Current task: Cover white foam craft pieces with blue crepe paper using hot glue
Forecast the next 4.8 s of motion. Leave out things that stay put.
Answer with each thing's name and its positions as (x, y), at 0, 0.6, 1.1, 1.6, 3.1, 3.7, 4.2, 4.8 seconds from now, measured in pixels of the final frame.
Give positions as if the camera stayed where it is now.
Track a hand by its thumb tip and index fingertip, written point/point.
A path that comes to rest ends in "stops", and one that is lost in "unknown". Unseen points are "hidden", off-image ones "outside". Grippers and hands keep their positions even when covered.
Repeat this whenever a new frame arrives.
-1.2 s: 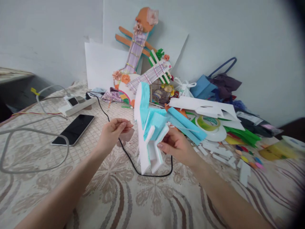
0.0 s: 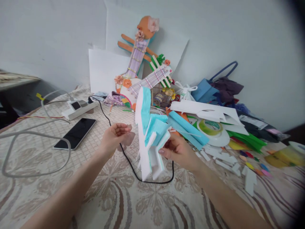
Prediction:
white foam craft piece with blue crepe paper: (150, 136) (150, 136) (151, 135) (148, 135) (131, 130) stops
left hand: (131, 134)/(126, 128) (132, 130)/(128, 129) (133, 133)/(124, 129) (133, 128)/(127, 126) (130, 110)/(129, 107) (130, 109)/(129, 106) (128, 111)/(130, 111) (128, 109)/(130, 119)
right hand: (158, 152)/(160, 149) (159, 152)/(159, 148) (166, 147)/(162, 147) (173, 125)/(164, 133) (144, 107)/(146, 114) (140, 107)/(140, 110) (174, 94)/(171, 103) (140, 110)/(140, 113)

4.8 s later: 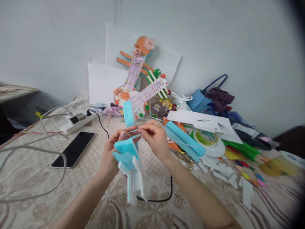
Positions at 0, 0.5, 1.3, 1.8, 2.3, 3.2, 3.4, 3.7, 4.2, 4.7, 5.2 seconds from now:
white foam craft piece with blue crepe paper: (129, 153) (130, 152) (129, 152) (130, 151) (130, 152) (138, 148) stops
left hand: (127, 132)/(129, 140) (129, 130)/(130, 130) (127, 129)/(130, 131) (127, 129)/(133, 133) (110, 131)/(131, 139) (128, 121)/(141, 134) (131, 126)/(140, 140) stops
right hand: (139, 129)/(138, 131) (132, 131)/(131, 133) (201, 108)/(198, 117) (183, 123)/(182, 126) (158, 139)/(156, 144) (157, 151)/(154, 152) (155, 157)/(154, 159) (154, 159)/(154, 160) (156, 161)/(156, 163) (160, 134)/(160, 139) (152, 121)/(148, 122)

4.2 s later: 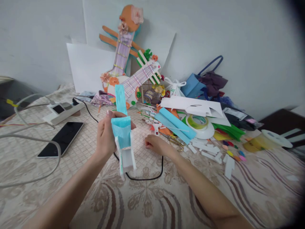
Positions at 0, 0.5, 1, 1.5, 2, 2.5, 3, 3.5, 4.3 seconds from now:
white foam craft piece with blue crepe paper: (123, 130) (122, 131) (121, 131) (120, 131) (126, 134) (127, 134) (129, 135) (130, 135) (133, 132)
left hand: (112, 106)/(128, 126) (111, 106)/(127, 124) (112, 108)/(128, 124) (110, 107)/(129, 126) (115, 123)/(114, 122) (105, 142)/(115, 150) (126, 151)/(126, 145) (127, 151)/(130, 147) (124, 144)/(121, 143)
right hand: (148, 146)/(148, 148) (151, 120)/(151, 125) (144, 108)/(140, 109) (144, 106)/(145, 111) (134, 153)/(136, 137) (137, 148)/(136, 145) (139, 148)/(138, 146) (142, 147)/(142, 147) (147, 143)/(145, 143)

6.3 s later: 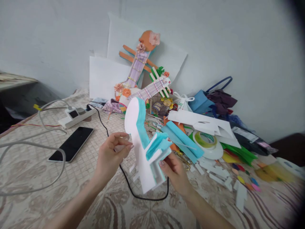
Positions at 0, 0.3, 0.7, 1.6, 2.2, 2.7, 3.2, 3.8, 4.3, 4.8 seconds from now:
white foam craft piece with blue crepe paper: (146, 147) (146, 147) (146, 147) (147, 147) (143, 144) (125, 145) (124, 145) (123, 147) (123, 146) (125, 145)
left hand: (132, 146)/(128, 138) (137, 147)/(136, 145) (145, 147)/(148, 148) (146, 163)/(148, 159) (141, 163)/(142, 165) (119, 162)/(123, 159) (118, 161)/(113, 156) (116, 163)/(115, 154) (114, 163)/(109, 156) (118, 165)/(116, 161)
right hand: (160, 161)/(157, 160) (159, 161)/(157, 161) (159, 161)/(158, 162) (157, 162)/(156, 162) (155, 162)/(149, 160) (139, 194)/(131, 174) (133, 197)/(128, 177) (131, 198)/(126, 177) (134, 195)/(128, 174) (131, 163)/(125, 158)

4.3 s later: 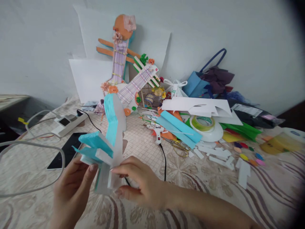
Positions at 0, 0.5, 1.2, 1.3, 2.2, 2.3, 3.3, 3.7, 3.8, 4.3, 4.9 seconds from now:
white foam craft piece with blue crepe paper: (105, 146) (106, 144) (108, 144) (108, 144) (108, 144) (108, 144) (116, 141) (120, 143) (118, 145) (116, 151) (116, 151)
left hand: (98, 164)/(96, 158) (102, 165)/(101, 161) (103, 162)/(101, 155) (104, 162)/(102, 155) (105, 161)/(103, 154) (105, 161)/(103, 155) (112, 159)/(111, 153) (114, 161)/(114, 156) (111, 164)/(112, 160) (107, 173)/(104, 166) (109, 170)/(106, 163)
right hand: (117, 192)/(110, 173) (111, 161)/(105, 157) (113, 160)/(112, 158) (114, 159)/(113, 158) (109, 162)/(118, 160) (109, 162)/(117, 160) (117, 160)/(124, 158) (119, 165)/(127, 163) (116, 170)/(126, 167) (110, 184)/(118, 175) (116, 158)/(116, 158)

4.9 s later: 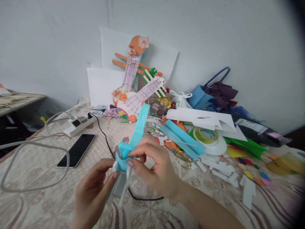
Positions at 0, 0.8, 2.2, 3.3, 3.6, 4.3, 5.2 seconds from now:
white foam craft piece with blue crepe paper: (127, 155) (128, 155) (132, 152) (132, 154) (132, 154) (134, 154) (137, 154)
left hand: (118, 173)/(116, 166) (116, 172)/(114, 164) (120, 169)/(126, 158) (119, 169)/(128, 161) (120, 172)/(127, 159) (122, 171)/(128, 158) (126, 161)/(134, 160)
right hand: (130, 161)/(129, 162) (138, 152)/(142, 161) (134, 177)/(136, 171) (138, 145)/(140, 139) (137, 148)/(140, 139) (163, 148)/(162, 147) (154, 164)/(154, 157)

